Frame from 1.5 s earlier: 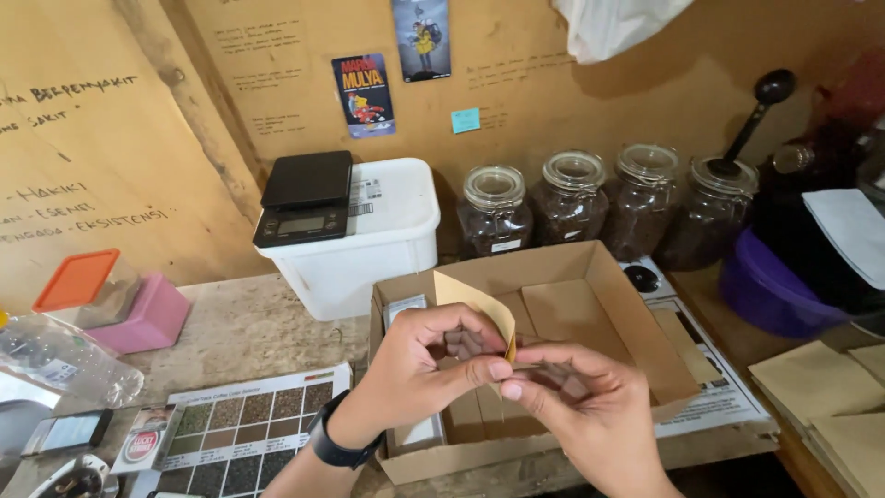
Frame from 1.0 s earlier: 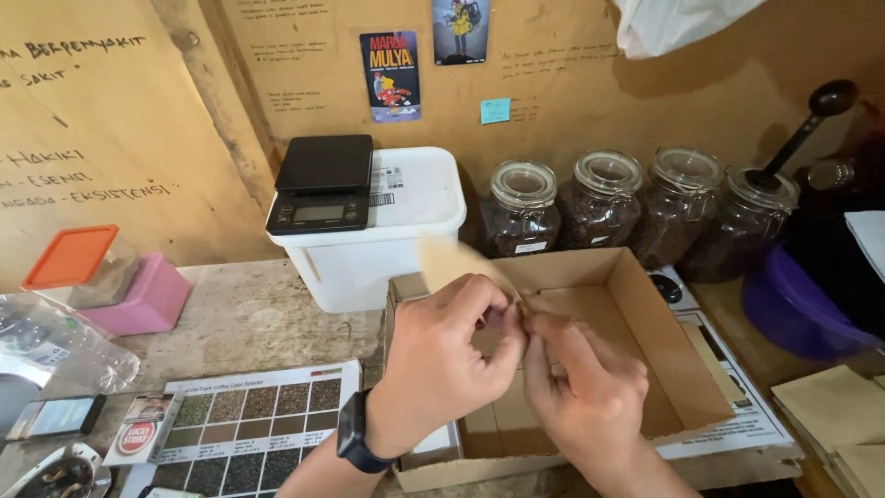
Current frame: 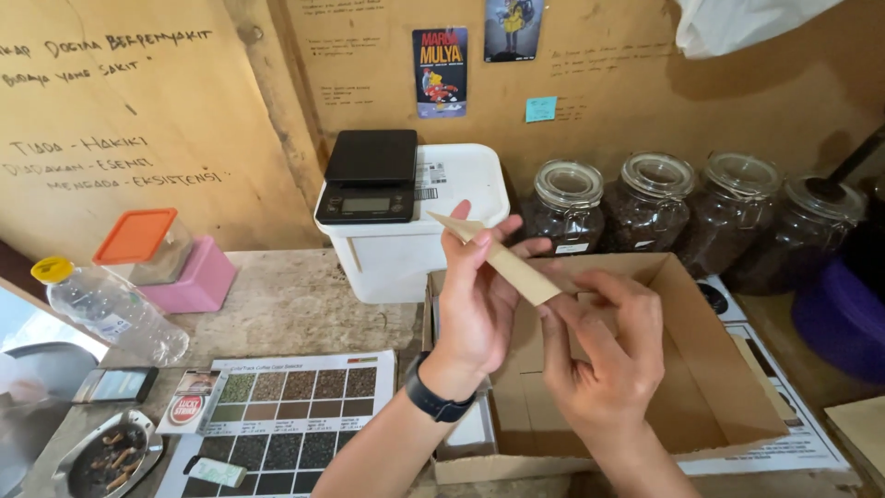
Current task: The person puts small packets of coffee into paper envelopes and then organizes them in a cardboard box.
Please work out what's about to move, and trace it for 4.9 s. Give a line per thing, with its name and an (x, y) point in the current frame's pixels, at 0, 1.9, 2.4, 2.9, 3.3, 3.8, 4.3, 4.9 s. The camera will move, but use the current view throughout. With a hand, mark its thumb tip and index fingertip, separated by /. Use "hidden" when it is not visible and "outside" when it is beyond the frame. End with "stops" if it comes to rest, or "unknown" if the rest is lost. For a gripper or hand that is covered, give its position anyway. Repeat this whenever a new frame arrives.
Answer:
brown paper envelope: (501, 259) (508, 254) (474, 251) (482, 249) (476, 248) (478, 245) (439, 237) (436, 235)
left hand: (484, 237)/(471, 206) (477, 231)/(478, 232) (442, 232)/(448, 230) (461, 237)/(463, 228) (454, 241)/(450, 218) (457, 232)/(463, 225) (404, 226)/(424, 220) (389, 221)/(413, 221)
right hand: (552, 299)/(552, 299) (666, 302)/(665, 288) unknown

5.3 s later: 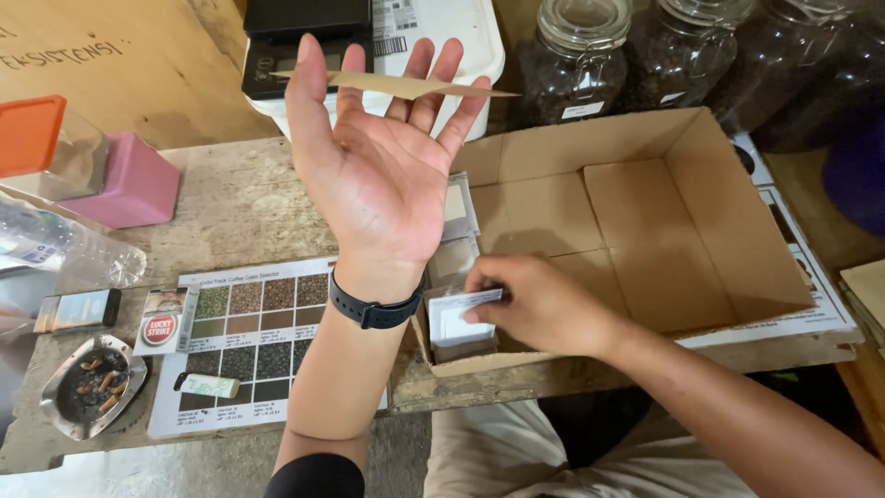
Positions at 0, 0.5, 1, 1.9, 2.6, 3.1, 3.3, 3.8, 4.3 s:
brown paper envelope: (394, 86) (410, 84) (422, 105) (442, 110) (448, 115) (449, 115) (450, 116) (455, 120) (455, 122)
white coffee packet: (462, 317) (534, 271) (619, 243) (615, 213) (622, 212) (622, 217) stops
left hand: (312, 57)/(361, 62) (333, 55)/(377, 64) (359, 81)/(363, 10) (383, 86)/(385, 7) (403, 97)/(389, 2) (403, 101)/(389, 1) (408, 105)/(391, 0) (415, 111)/(393, 1) (419, 112)/outside
right hand: (467, 318)/(472, 303) (532, 236)/(518, 228) (622, 190)/(605, 172) (626, 155)/(626, 135) (626, 155)/(624, 137) (628, 160)/(622, 143) (628, 161)/(623, 142) stops

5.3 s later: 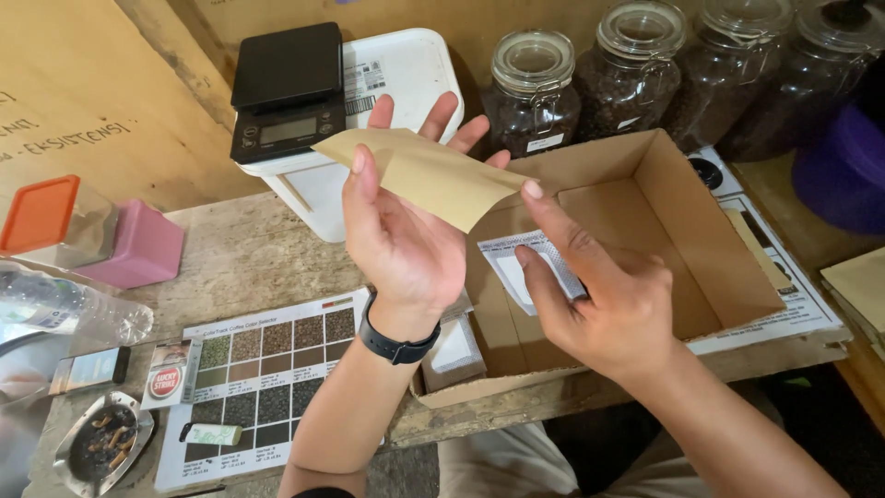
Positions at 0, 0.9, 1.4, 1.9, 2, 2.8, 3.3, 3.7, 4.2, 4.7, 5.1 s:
brown paper envelope: (422, 176) (447, 176) (452, 181) (461, 199) (469, 196) (468, 216) (446, 202) (451, 213) (471, 222) (477, 222) (479, 217)
white coffee packet: (526, 270) (519, 257) (510, 272) (524, 325) (513, 325) (518, 319) (575, 303) (564, 290) (572, 311) (568, 318) (574, 306)
left hand: (361, 160)/(389, 97) (371, 152)/(423, 116) (382, 153)/(431, 117) (448, 193)/(427, 94) (470, 201)/(440, 94) (481, 175)/(467, 117) (427, 151)/(434, 115) (461, 206)/(420, 101) (501, 248)/(448, 110) (504, 248)/(461, 117) (498, 224)/(459, 114)
right hand: (532, 243)/(534, 200) (525, 253)/(534, 217) (523, 273)/(530, 238) (517, 312)/(521, 251) (508, 310)/(521, 263) (509, 291)/(515, 277) (585, 271)/(560, 220) (564, 255)/(552, 236) (575, 250)/(563, 254) (565, 254)/(559, 248) (578, 253)/(584, 239)

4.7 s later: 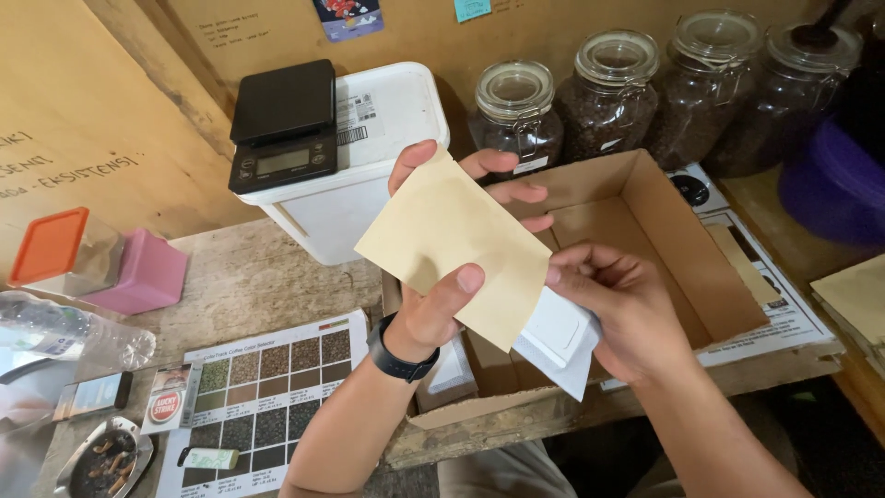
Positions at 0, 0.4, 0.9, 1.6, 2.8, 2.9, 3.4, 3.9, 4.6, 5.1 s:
brown paper envelope: (456, 249) (460, 244) (458, 246) (510, 229) (484, 246) (479, 246) (484, 252) (430, 303) (720, 381) outside
white coffee packet: (557, 336) (562, 325) (561, 313) (619, 268) (538, 313) (542, 307) (531, 320) hidden hidden hidden
left hand: (479, 273)/(440, 153) (477, 250)/(440, 148) (482, 250)/(418, 164) (548, 265)/(426, 136) (485, 213)/(456, 162) (473, 212)/(448, 162) (486, 228)/(489, 177) (472, 268)/(498, 223) outside/(860, 398) outside
right hand: (552, 274)/(547, 268) (564, 273)/(570, 259) (574, 285)/(573, 262) (600, 262)/(632, 215) (565, 291)/(552, 289) (572, 313)/(560, 295) (557, 318)/(549, 298) (548, 381)/(548, 352) outside outside

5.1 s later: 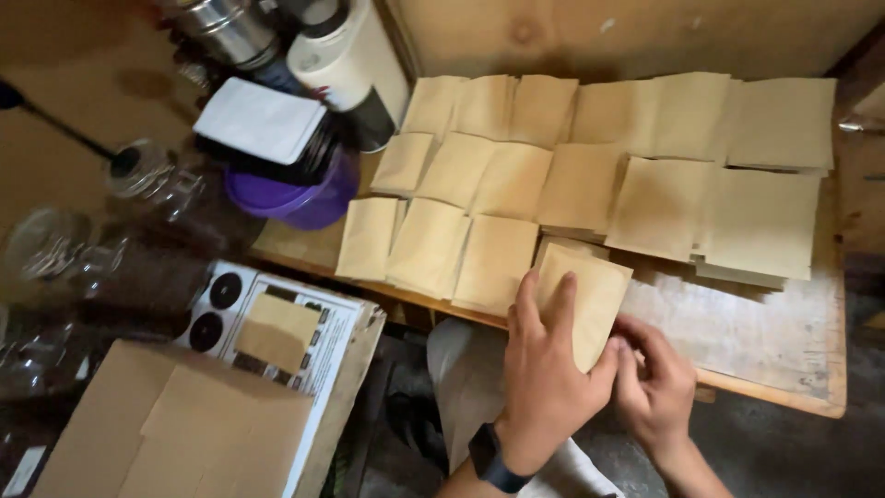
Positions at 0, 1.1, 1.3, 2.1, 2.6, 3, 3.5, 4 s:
brown paper envelope: (581, 302) (586, 278) stops
brown paper envelope: (277, 332) (277, 332) (277, 332) (262, 330) (277, 315) (267, 317) (279, 317) (240, 322)
left hand: (615, 343)/(571, 277) (486, 455)/(475, 404) (441, 485)/(434, 432) outside outside outside outside outside
right hand: (623, 343)/(616, 320) (587, 320)/(599, 296) (577, 330)/(589, 309) (320, 354)/(288, 342) (314, 345)/(319, 344) (283, 341)/(308, 341) (300, 332)/(316, 334) (266, 312)/(280, 308)

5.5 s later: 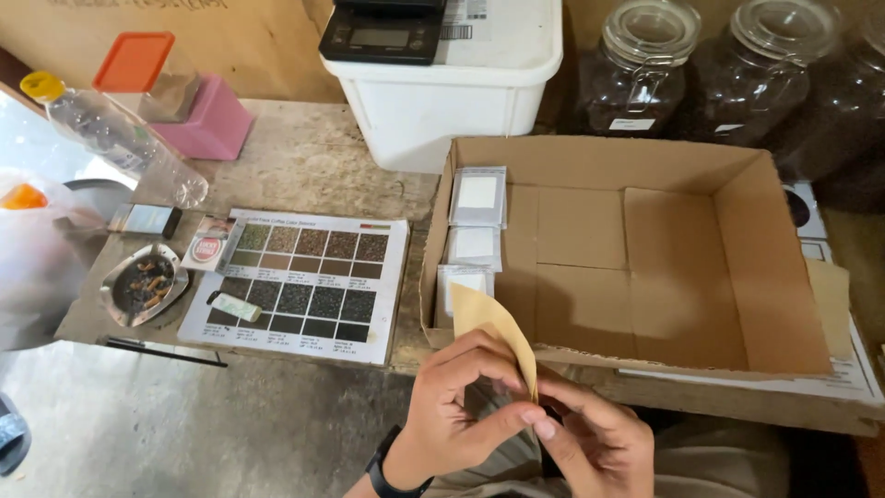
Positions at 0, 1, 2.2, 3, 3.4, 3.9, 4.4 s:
brown paper envelope: (495, 332) (528, 377) (486, 373) (361, 342) (344, 338) (342, 325) (396, 352)
white coffee packet: (463, 286) (463, 286) (463, 286) (463, 286) (463, 295) (491, 275) (546, 373)
left hand: (537, 405)/(528, 395) (586, 436)/(587, 434) (468, 362)/(457, 271) (327, 340)/(337, 278) (307, 336)/(317, 282) (301, 323)/(315, 269) (391, 396)/(323, 297)
right hand: (531, 418)/(532, 384) (586, 441)/(595, 438) (525, 431)/(525, 428) (502, 340)/(487, 320) (469, 316)/(465, 265) (491, 278)/(490, 256) (537, 337)/(526, 321)

